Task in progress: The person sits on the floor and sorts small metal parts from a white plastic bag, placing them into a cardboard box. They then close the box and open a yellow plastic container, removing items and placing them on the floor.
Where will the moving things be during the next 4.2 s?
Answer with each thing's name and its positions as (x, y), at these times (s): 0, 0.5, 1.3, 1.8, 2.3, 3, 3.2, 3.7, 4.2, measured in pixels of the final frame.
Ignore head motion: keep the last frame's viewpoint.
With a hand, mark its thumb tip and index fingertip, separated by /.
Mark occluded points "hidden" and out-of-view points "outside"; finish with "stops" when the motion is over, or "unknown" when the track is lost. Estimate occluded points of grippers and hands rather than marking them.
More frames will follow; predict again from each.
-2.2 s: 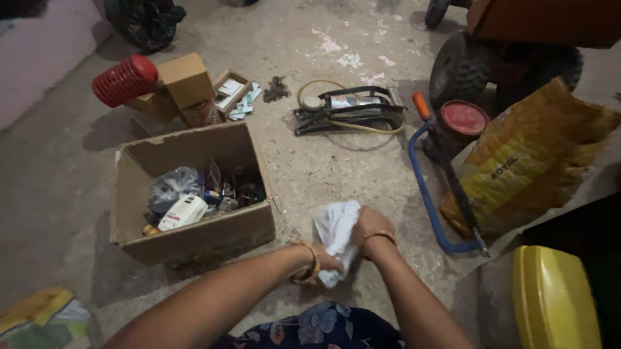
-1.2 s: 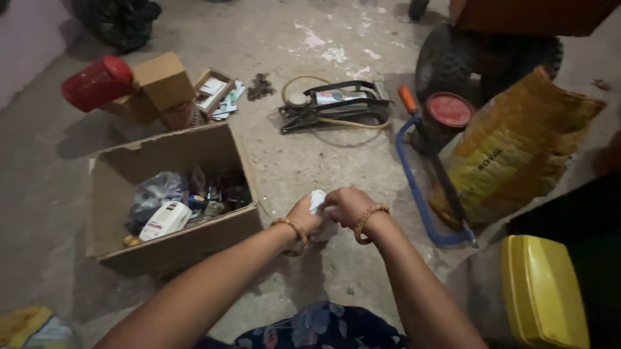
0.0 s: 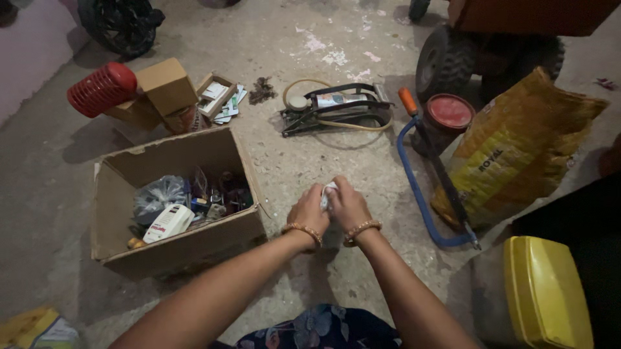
white plastic bag: (329, 207) (331, 222) (324, 232) (318, 227) (318, 216) (320, 209) (327, 202) (348, 212) (359, 229)
left hand: (325, 208)/(321, 194) (321, 206)/(323, 196) (319, 207)/(326, 195) (309, 207)/(308, 195) (322, 210)/(321, 209) (323, 197)/(327, 203) (330, 196)/(328, 199) (342, 215)/(335, 202) (347, 238)/(350, 224)
right hand: (328, 190)/(334, 186) (333, 186)/(335, 191) (328, 200)/(329, 211) (324, 210)/(319, 190) (323, 211)/(322, 202) (325, 208)/(328, 211) (332, 195)/(331, 206) (360, 192)/(360, 195) (371, 204)/(370, 207)

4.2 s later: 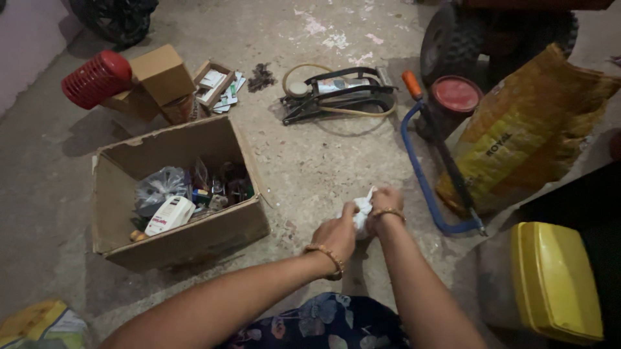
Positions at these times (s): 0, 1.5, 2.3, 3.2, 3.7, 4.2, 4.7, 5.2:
white plastic bag: (361, 215) (125, 171) (99, 194) stops
large cardboard box with yellow printed flaps: (180, 196) (180, 196) (180, 196) (174, 191) (183, 203) (171, 196) (169, 198) (162, 201)
left hand: (349, 225)/(351, 211) (141, 160)/(148, 155) (108, 164)/(92, 146) (103, 218)/(135, 240) (87, 144)/(92, 151) (87, 118)/(111, 135) (126, 172)/(101, 139) (117, 173)/(99, 162)
right hand: (374, 189)/(372, 193) (333, 159)/(328, 158) (265, 196)/(267, 205) (248, 186)/(266, 156) (264, 187)/(261, 187) (262, 182)/(262, 165) (233, 186)/(247, 154) (222, 194)/(212, 152)

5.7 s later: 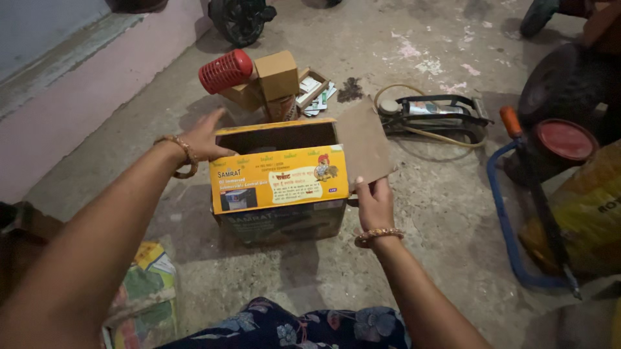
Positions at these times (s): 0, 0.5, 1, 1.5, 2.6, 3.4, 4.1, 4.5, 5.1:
left hand: (234, 159)/(222, 108) (236, 175)/(240, 117) (225, 104)/(210, 92) (220, 118)/(221, 127) (311, 177)/(296, 154) (309, 190)/(304, 164) (196, 101)/(209, 117) (218, 123)/(236, 144) (196, 110)/(227, 129)
right hand: (358, 177)/(360, 168) (341, 178)/(373, 126) (337, 179)/(345, 147) (315, 220)/(313, 182) (328, 217)/(318, 180) (339, 221)/(316, 208) (321, 176)/(343, 144) (324, 177)/(333, 160) (326, 181)/(335, 163)

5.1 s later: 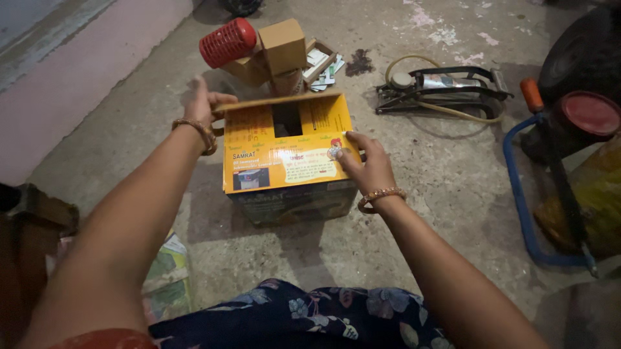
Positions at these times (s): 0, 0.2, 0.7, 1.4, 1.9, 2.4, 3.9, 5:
large cardboard box with yellow printed flaps: (289, 161) (288, 158) (288, 161) (288, 161) (290, 160) (291, 159) (251, 162) (256, 164)
left hand: (200, 78)/(234, 99) (246, 117)/(236, 104) (250, 129)/(247, 126) (250, 130)/(248, 135) (258, 117)/(235, 99) (257, 120)/(238, 104) (213, 163)/(174, 157) (282, 97)/(291, 89)
right hand: (341, 153)/(350, 135) (341, 150)/(350, 130) (341, 152)/(364, 127) (330, 151)/(348, 118) (334, 151)/(350, 120) (335, 151)/(353, 120) (304, 137)/(312, 108) (268, 177)/(303, 133)

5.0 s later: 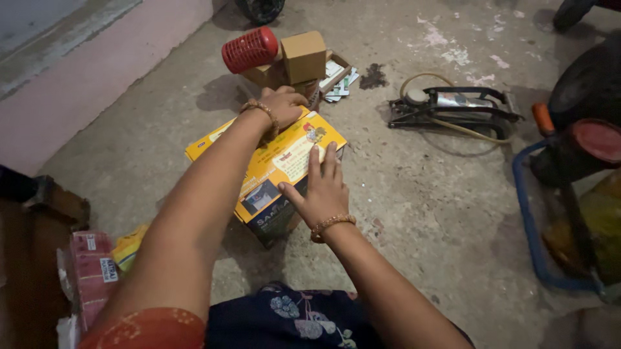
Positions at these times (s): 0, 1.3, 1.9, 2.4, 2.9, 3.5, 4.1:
large cardboard box with yellow printed flaps: (269, 174) (227, 188) (212, 181) (210, 186) (210, 187) (204, 186) (208, 182)
left hand: (299, 112)/(307, 104) (244, 125)/(217, 112) (226, 123)/(195, 113) (220, 123)/(197, 104) (215, 123)/(219, 114) stops
right hand: (280, 189)/(317, 148) (238, 247)/(243, 189) (229, 241)/(235, 193) (230, 239)/(234, 194) (232, 240)/(234, 197) stops

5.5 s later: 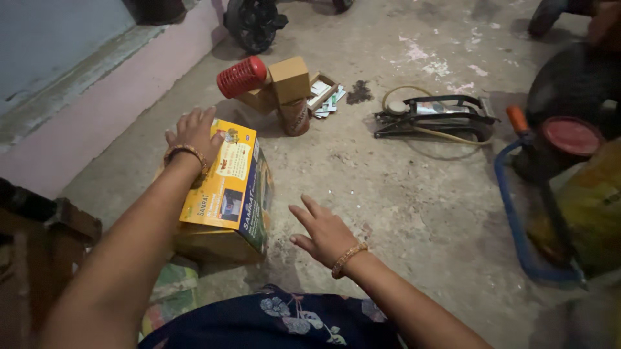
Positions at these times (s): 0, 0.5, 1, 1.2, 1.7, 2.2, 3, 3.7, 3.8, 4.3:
large cardboard box with yellow printed flaps: (215, 192) (230, 187) (219, 196) stops
plastic container with yellow lid: (597, 323) (597, 323) (597, 323) (597, 323) (597, 323) outside outside (509, 232) (476, 224) (407, 197)
left hand: (222, 135)/(211, 109) (224, 131)/(209, 100) (262, 143)/(259, 115) (263, 150)/(259, 123) (397, 168)/(405, 134) outside (574, 252)/(567, 216) (471, 223)/(488, 188) (447, 219)/(462, 178) (386, 206)/(389, 176)
right hand: (294, 241)/(292, 207) (318, 248)/(315, 218) (326, 248)/(325, 223) (327, 251)/(326, 227) (433, 201)/(433, 177) outside outside (490, 218)/(476, 170) (458, 217)/(449, 171) (409, 216)/(423, 165)

